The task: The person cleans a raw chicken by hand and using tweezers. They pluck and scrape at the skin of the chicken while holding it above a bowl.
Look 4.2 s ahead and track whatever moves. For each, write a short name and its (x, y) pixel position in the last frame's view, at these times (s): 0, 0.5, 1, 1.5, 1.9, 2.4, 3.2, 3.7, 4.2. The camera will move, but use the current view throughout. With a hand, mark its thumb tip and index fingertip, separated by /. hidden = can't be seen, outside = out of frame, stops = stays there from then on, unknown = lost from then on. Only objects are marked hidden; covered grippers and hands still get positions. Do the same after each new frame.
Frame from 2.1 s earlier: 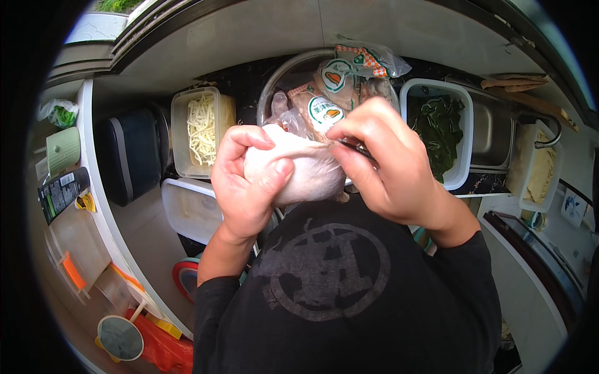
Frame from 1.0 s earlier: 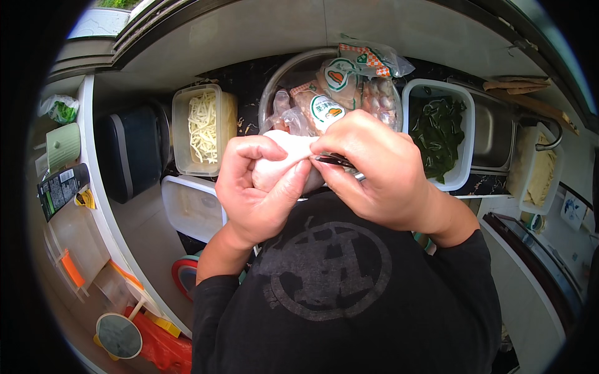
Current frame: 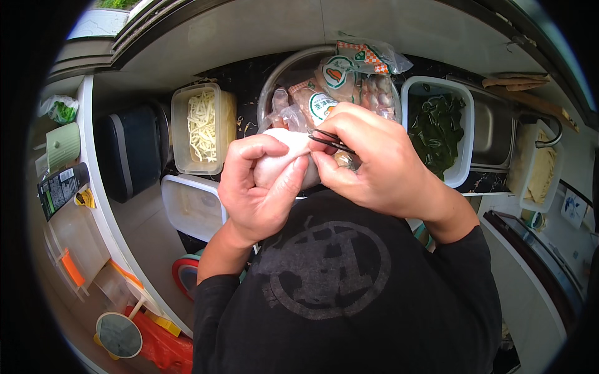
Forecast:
raw chicken leg: (285, 157) (293, 165) (286, 167) (292, 166) (312, 173) (315, 180) (317, 184) (318, 188) (316, 201)
black metal tweezers: (331, 141) (341, 133) (329, 140) (329, 139) (335, 136) (331, 144) (339, 142) (339, 152) (336, 168)
left hand: (298, 161)/(279, 143) (308, 158)/(304, 144) (308, 165)/(297, 154) (302, 162)/(296, 154) (303, 155)/(296, 150) (305, 162)/(299, 156) (308, 168)/(304, 159) (309, 172)/(309, 164) (307, 187)/(303, 181)
right hand: (323, 153)/(326, 136) (326, 152)/(330, 141) (320, 162)/(321, 142) (322, 157)/(321, 141) (323, 153)/(323, 136) (322, 163)/(320, 144) (332, 163)/(326, 147) (333, 170)/(327, 155) (328, 186)/(326, 172)

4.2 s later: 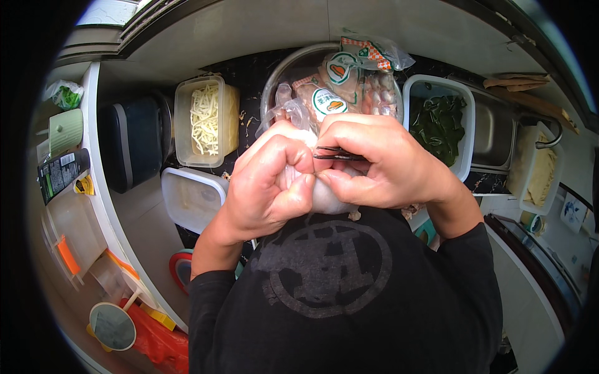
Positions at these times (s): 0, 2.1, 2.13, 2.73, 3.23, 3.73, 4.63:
raw chicken leg: (318, 187) (293, 147) stops
black metal tweezers: (339, 153) (320, 142) (320, 142) (321, 146) stops
left hand: (309, 173)/(306, 167) (306, 147)/(299, 138) (306, 147)/(299, 138) (307, 150)/(301, 144) stops
right hand: (331, 172)/(329, 158) (335, 154)/(331, 139) (336, 154)/(332, 139) (338, 158)/(333, 144) (339, 158)/(335, 143) (338, 159)/(333, 147) (336, 156)/(337, 149)

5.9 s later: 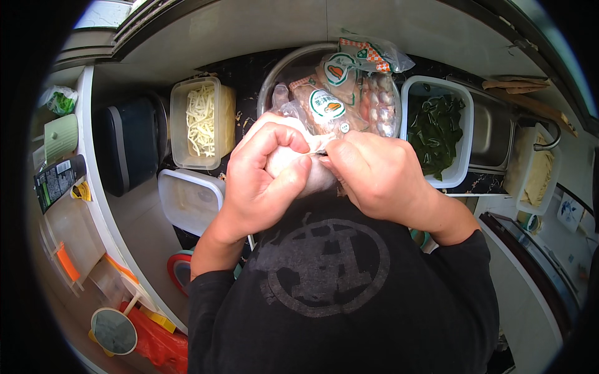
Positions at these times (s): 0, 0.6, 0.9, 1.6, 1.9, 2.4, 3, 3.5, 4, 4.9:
raw chicken leg: (294, 161) (293, 159) (293, 156) (309, 135) (309, 134) (311, 136) (311, 138) (310, 139) (303, 148) (303, 151)
black metal tweezers: (322, 154) (331, 149) (336, 138) (320, 153) (320, 153) (321, 155) (321, 156) (325, 154) (333, 145) (353, 120)
left hand: (304, 162)/(300, 152) (304, 161)/(301, 149) (302, 156)/(299, 145) (307, 153)/(299, 145) (310, 154)/(300, 145) (312, 157)/(305, 149) (313, 158)/(305, 150) (314, 158)/(306, 149) (310, 159)/(301, 141) (299, 169)/(291, 126)
right hand: (334, 162)/(337, 156) (328, 159)/(325, 140) (327, 152)/(327, 137) (325, 168)/(327, 164) (324, 168)/(328, 164) (327, 168)/(333, 168) (327, 168)/(332, 170) (329, 166)/(331, 169) (334, 157)/(334, 158) (333, 134)/(337, 126)

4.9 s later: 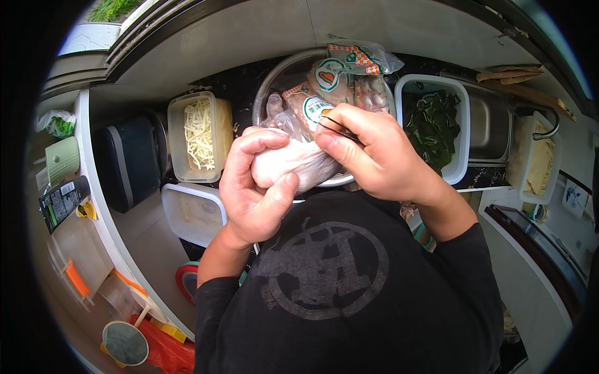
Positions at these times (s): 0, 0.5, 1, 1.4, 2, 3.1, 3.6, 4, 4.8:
raw chicken leg: (294, 163) (294, 165) (296, 166) (288, 166) (286, 170) (284, 170) (286, 170) stops
black metal tweezers: (341, 129) (335, 140) (343, 136) (332, 137) (334, 145) (316, 157) (317, 160) (318, 158) (330, 153)
left hand: (291, 180)/(280, 140) (306, 169)/(300, 139) (305, 163)/(299, 148) (299, 164)/(291, 146) (307, 168)/(301, 151) (303, 162)/(296, 152) (303, 163)/(296, 151) (304, 164)/(299, 150) (307, 167)/(300, 150)
right hand: (322, 145)/(326, 136) (323, 155)/(320, 143) (322, 149)/(324, 141) (322, 152)/(320, 141) (323, 160)/(316, 140) (324, 165)/(323, 155) (322, 166)/(319, 157) (324, 166)/(329, 162) (327, 165)/(330, 154)

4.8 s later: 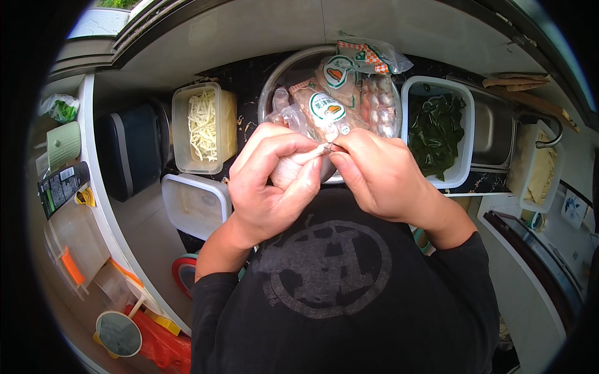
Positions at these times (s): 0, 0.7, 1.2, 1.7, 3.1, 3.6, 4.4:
black metal tweezers: (338, 148) (346, 139) (348, 154) (348, 149) (327, 165) (338, 160) (351, 141)
left hand: (314, 160)/(309, 143) (314, 159)/(309, 144) (313, 160)/(310, 155) (315, 162)/(314, 157) (313, 164)/(307, 163) (309, 161)/(311, 158) (282, 154)/(291, 128)
right hand: (334, 160)/(338, 149) (332, 154)/(327, 144) (333, 164)/(330, 149) (332, 159)/(332, 147) (342, 175)/(342, 169) (332, 169)/(338, 153) (334, 153)/(331, 146)

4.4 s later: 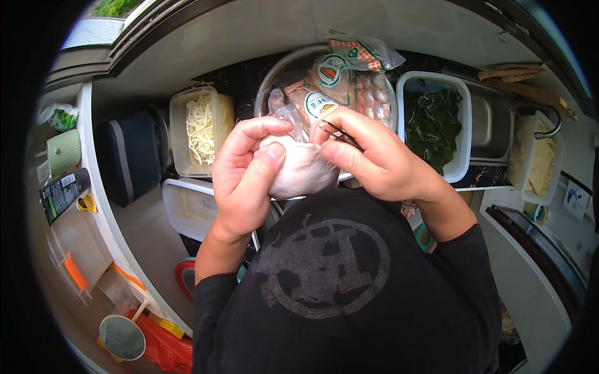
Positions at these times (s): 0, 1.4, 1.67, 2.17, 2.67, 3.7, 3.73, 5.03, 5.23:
raw chicken leg: (299, 166) (292, 135) (305, 128) (317, 98) (307, 105) (290, 103) (291, 103) (291, 98) (291, 109)
black metal tweezers: (343, 137) (363, 134) (371, 114) (377, 91) (358, 105) (302, 124) (302, 125) (302, 118) (325, 100)
left hand: (274, 153)/(282, 126) (239, 116)/(248, 97) (271, 132)/(268, 96) (286, 135)/(282, 102) (277, 130)/(287, 117) (266, 130)/(269, 107) (266, 129)/(269, 108) (272, 130)/(277, 105) (268, 129)/(278, 104)
right hand: (326, 149)/(323, 142) (343, 142)/(331, 120) (356, 124)/(339, 108) (366, 92)/(347, 87) (344, 111)/(336, 104) (301, 137)/(311, 131) (301, 136)/(311, 130) (306, 129)/(313, 123) (304, 118)/(300, 85)

